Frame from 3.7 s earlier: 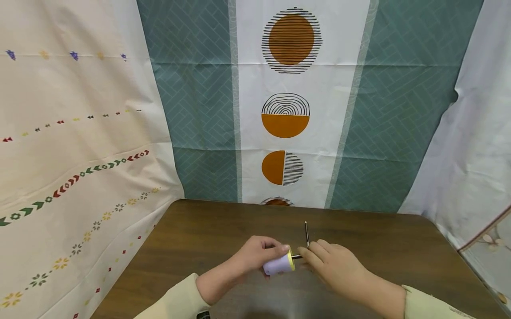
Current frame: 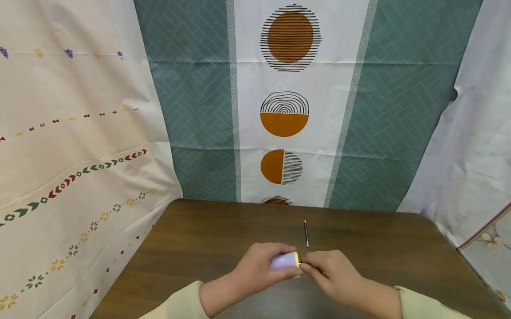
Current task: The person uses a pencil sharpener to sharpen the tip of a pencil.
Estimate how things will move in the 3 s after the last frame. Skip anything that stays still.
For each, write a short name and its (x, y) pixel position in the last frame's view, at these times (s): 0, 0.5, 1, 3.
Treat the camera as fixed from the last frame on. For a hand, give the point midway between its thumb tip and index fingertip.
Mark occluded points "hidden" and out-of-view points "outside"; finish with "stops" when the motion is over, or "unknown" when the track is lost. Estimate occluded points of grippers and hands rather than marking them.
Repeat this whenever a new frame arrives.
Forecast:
purple pencil sharpener with yellow top: (284, 261) (277, 261) (283, 263) (279, 271)
left hand: (298, 270) (291, 259) (296, 270) (290, 264)
right hand: (298, 274) (296, 262) (299, 274) (297, 266)

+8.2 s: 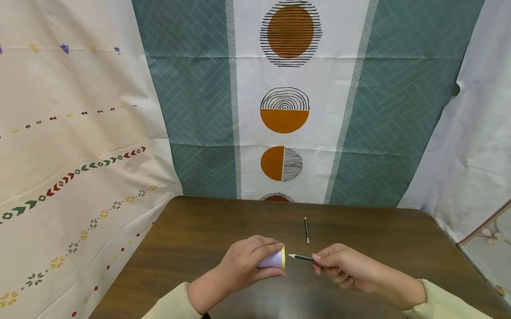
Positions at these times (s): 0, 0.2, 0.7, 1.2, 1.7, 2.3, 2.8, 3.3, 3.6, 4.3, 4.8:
purple pencil sharpener with yellow top: (271, 258) (270, 257) (266, 255) (259, 253) (251, 257) (244, 262) stops
black pencil: (312, 260) (314, 260) (317, 259) (320, 259) (322, 256) (317, 247) (316, 236) (310, 229) (309, 227) (301, 223) (294, 218)
left hand: (283, 262) (282, 260) (278, 258) (271, 256) (261, 257) (253, 261) stops
right hand: (314, 267) (315, 267) (318, 267) (321, 265) (319, 260) (312, 249) (309, 239) (304, 231) (303, 229) (294, 224) (289, 221)

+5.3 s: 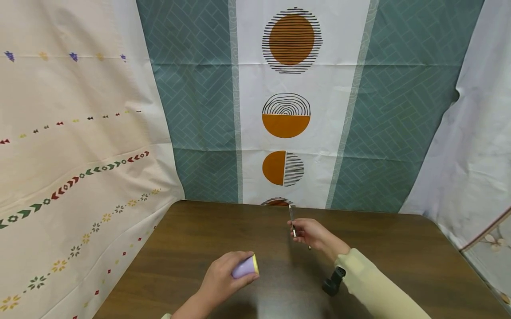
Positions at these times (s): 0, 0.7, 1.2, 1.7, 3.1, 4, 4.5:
black pencil: (292, 221) (286, 219) (284, 221) (282, 227) (282, 234) stops
right hand: (286, 224) (285, 221) (282, 223) (279, 229) (279, 233) stops

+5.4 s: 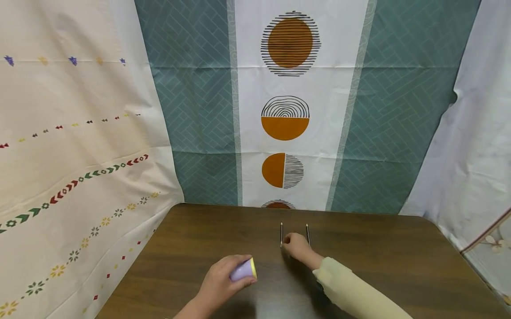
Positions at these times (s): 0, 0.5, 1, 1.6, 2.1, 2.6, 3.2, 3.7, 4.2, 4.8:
purple pencil sharpener with yellow top: (243, 270) (243, 267) (240, 259) (238, 231) (245, 207) (253, 201) (258, 204) (259, 213) (258, 219) (258, 221)
left hand: (252, 270) (251, 269) (247, 257) (243, 229) (249, 206) (255, 200) (259, 202) (259, 210) (258, 215) (256, 218)

